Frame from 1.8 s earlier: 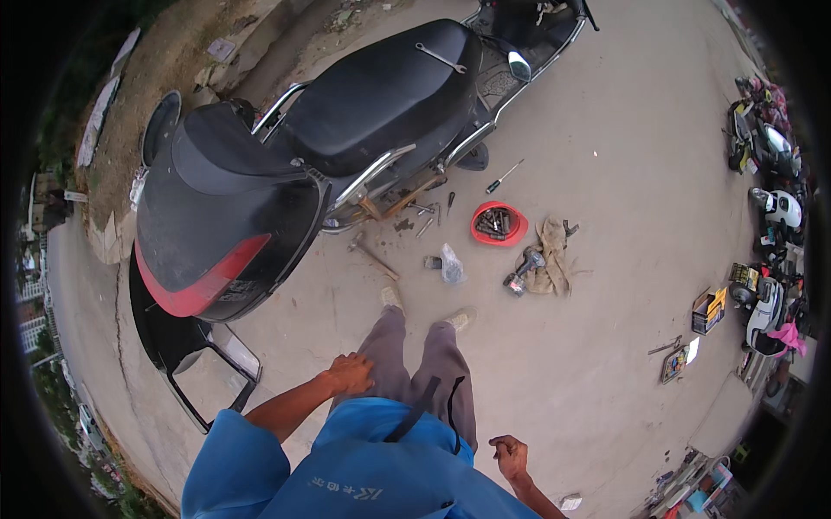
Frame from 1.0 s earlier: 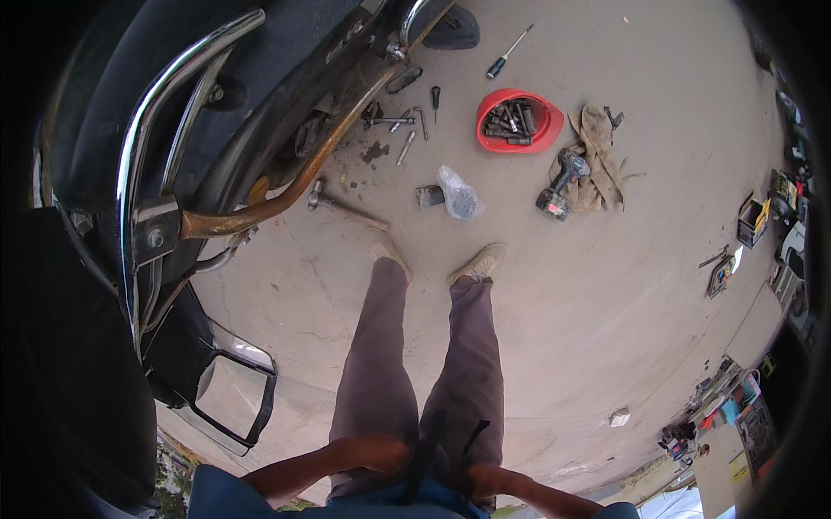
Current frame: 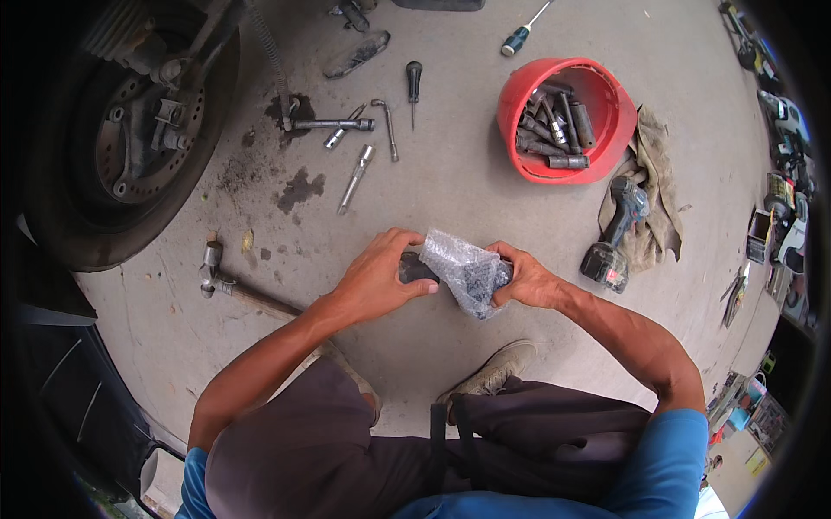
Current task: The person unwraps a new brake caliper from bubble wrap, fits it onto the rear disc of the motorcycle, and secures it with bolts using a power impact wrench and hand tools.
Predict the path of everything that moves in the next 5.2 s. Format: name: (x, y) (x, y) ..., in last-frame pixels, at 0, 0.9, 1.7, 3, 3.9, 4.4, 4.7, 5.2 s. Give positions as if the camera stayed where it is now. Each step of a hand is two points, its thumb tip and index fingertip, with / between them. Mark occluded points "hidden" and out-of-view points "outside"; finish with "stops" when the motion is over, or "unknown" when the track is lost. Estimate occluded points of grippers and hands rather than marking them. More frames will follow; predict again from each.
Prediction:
black brake caliper: (480, 284) (481, 296) (479, 272) (431, 274) (414, 293) (421, 290) (416, 287) (405, 280)
clear bubble wrap bag: (462, 271) (456, 286) (453, 268) (415, 284) (399, 301) (405, 295) (397, 279) (411, 299)
left hand: (429, 284)/(418, 236) (428, 301)/(442, 251) (434, 271)/(435, 251) (411, 304)/(427, 233) (383, 306)/(427, 248) (384, 273)/(423, 246) (377, 265)/(430, 237) (384, 253)/(424, 243)
right hand: (491, 301)/(478, 257) (512, 266)/(486, 279) (484, 251)/(469, 239) (454, 306)/(461, 240) (455, 312)/(462, 302) (450, 325)/(451, 298) (438, 323)/(437, 276) (440, 370)/(449, 359)

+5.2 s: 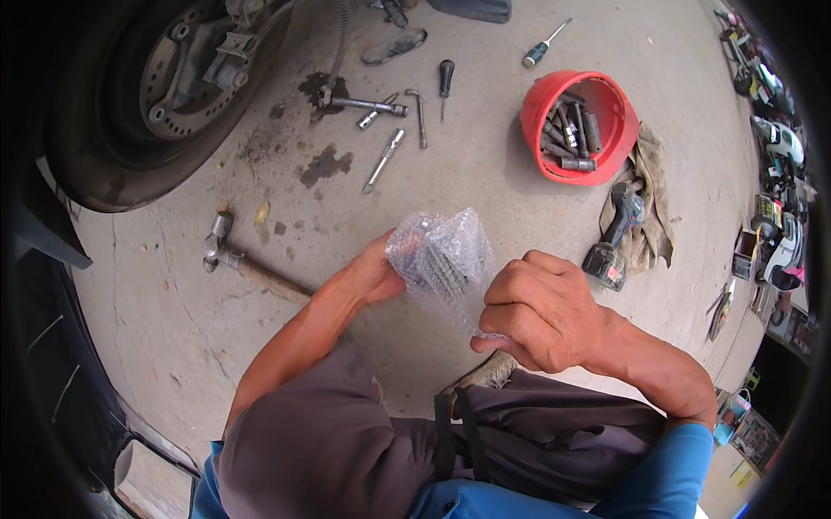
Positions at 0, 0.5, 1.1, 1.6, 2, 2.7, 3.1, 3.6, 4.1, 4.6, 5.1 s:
black brake caliper: (431, 257) (398, 255) (424, 240) (436, 240) (447, 236) (440, 218) (390, 207) (375, 213) (394, 225) (403, 230) (403, 230)
clear bubble wrap bag: (448, 266) (504, 264) (489, 304) stops
dusty grey brake caliper: (430, 264) (430, 264) (430, 264) (430, 264) (430, 264) (430, 264) (417, 256) (451, 236) (452, 222) (447, 225) (447, 232)
left hand: (413, 228)/(447, 226) (389, 209)/(419, 232) (396, 213)/(428, 206) (412, 236)/(437, 207) (425, 253)/(433, 204) (440, 244)/(427, 201) (387, 213)/(367, 203) (370, 218)/(352, 206) (385, 226)/(372, 216) (391, 235)/(382, 222) (390, 242)/(381, 222)
right hand: (479, 332)/(494, 315) (550, 228)/(553, 219) (463, 275)/(460, 209) (467, 264)/(457, 211) (474, 244)/(470, 195) (469, 217)/(442, 231) (440, 284)/(425, 240) (466, 236)/(448, 231) (480, 197)/(441, 212) (473, 211)/(446, 216) (471, 219)/(438, 216)

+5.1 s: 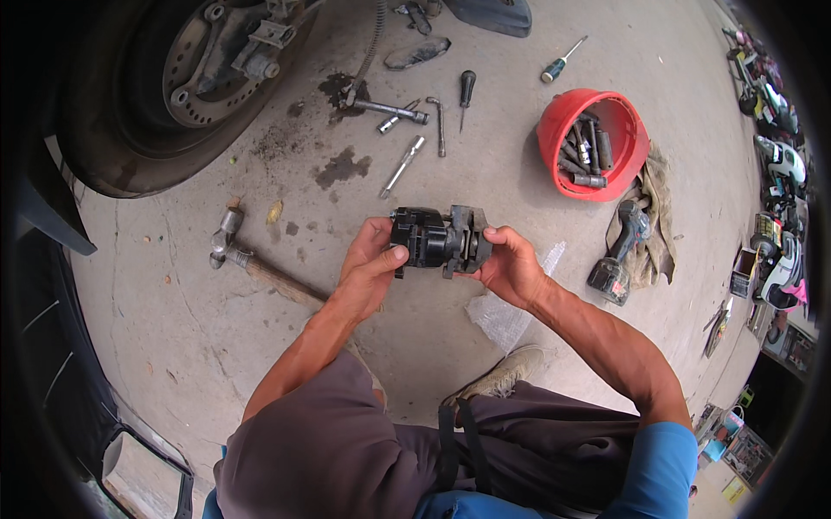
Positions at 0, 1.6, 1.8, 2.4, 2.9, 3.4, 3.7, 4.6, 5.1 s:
black brake caliper: (419, 237) (420, 210) (402, 179) (346, 150) (357, 163) (365, 167) (361, 168) (347, 186) (345, 186)
dusty grey brake caliper: (467, 241) (467, 265) stops
left hand: (407, 248)/(397, 228) (425, 259)/(395, 179) (413, 247)/(367, 156) (359, 203)/(304, 142) (368, 210)/(314, 149) (372, 216)/(321, 151) (372, 215)/(320, 149) (372, 222)/(328, 149) (361, 227)/(326, 143)
right hand: (488, 229)/(454, 225) (434, 234)/(423, 165) (419, 223)/(411, 119) (357, 183)/(357, 93) (371, 199)/(378, 107) (376, 199)/(386, 114) (374, 203)/(384, 114) (371, 217)/(371, 131) (371, 221)/(368, 139)

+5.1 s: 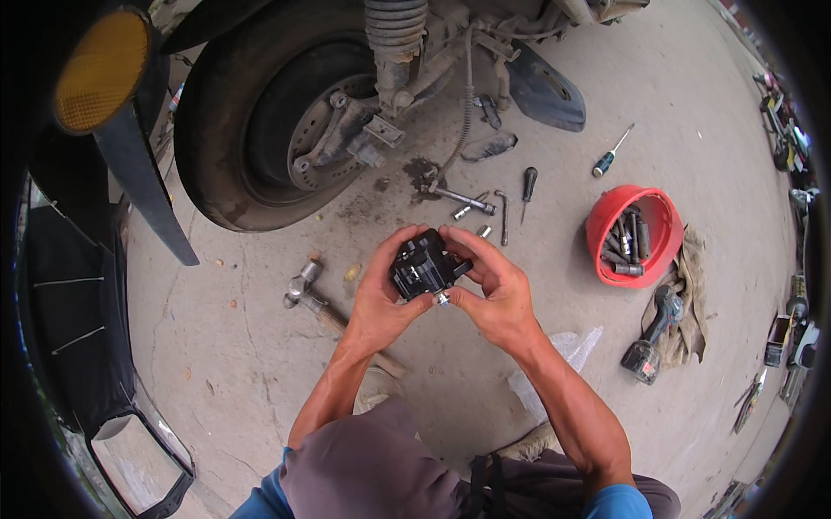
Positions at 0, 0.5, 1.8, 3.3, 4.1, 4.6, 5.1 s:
black brake caliper: (426, 265) (358, 239) (272, 164) (284, 121) (297, 132) (299, 133) (310, 129)
left hand: (434, 299)/(414, 226) (390, 267)/(346, 212) (306, 165)/(243, 133) (286, 148)/(250, 84) (296, 161)/(292, 85) (302, 155)/(301, 82) (314, 154)/(307, 85)
right hand: (443, 296)/(449, 230) (426, 276)/(451, 203) (429, 271)/(428, 233) (307, 140)/(296, 151) (314, 158)/(318, 150) (398, 233)/(395, 226) (433, 213)/(438, 192)

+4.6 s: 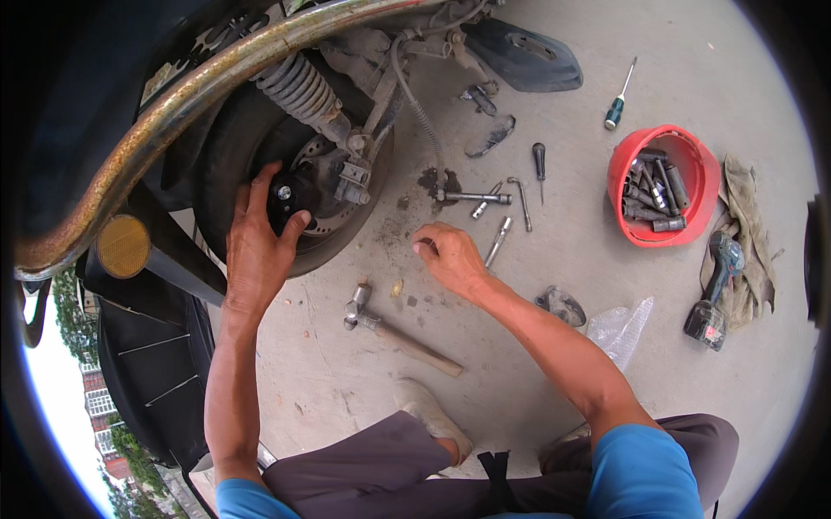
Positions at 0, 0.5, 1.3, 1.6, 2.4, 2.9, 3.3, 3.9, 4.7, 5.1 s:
black brake caliper: (290, 199) (297, 192) (298, 194) (296, 196) (299, 196) (305, 193) (306, 193) (316, 188) stops
small steel bolt: hidden hidden hidden hidden (441, 205) (368, 185) (339, 177) (329, 162) stops
left hand: (299, 214)/(274, 160) (309, 210)/(280, 160) (305, 215)/(281, 159) (302, 214)/(280, 162) (308, 215)/(282, 162) (318, 214)/(286, 162) (318, 214)/(284, 163) (322, 218)/(290, 167) (327, 216)/(287, 162) (327, 212)/(286, 162)
right hand: (420, 246)/(417, 240) (457, 215)/(456, 194) (444, 215)/(445, 213) (453, 209)/(451, 188) (440, 210)/(440, 200) (378, 195)/(376, 174) (350, 187)/(347, 170) (339, 165)/(336, 150) stops

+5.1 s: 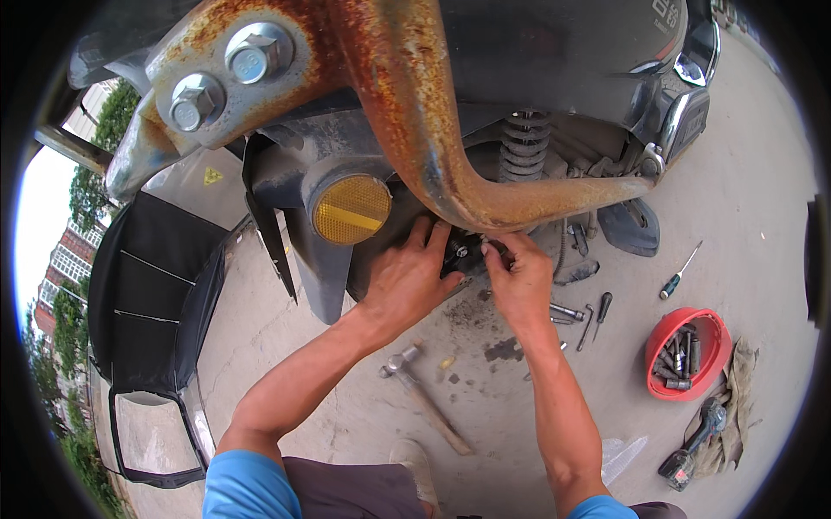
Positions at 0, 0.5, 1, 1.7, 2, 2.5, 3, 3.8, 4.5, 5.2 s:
small steel bolt: (484, 240) (486, 240) (492, 256) (489, 259) (489, 259) (485, 249) (482, 249) (483, 248) hidden hidden
right hand: (490, 250)/(491, 235) (491, 249)/(492, 232) (497, 265)/(503, 250) (494, 267)/(499, 254) (496, 269)/(499, 254) (491, 257)/(495, 246) (488, 252)/(494, 252) (485, 255)/(492, 246) (482, 254)/(495, 255) (483, 253)/(496, 257)

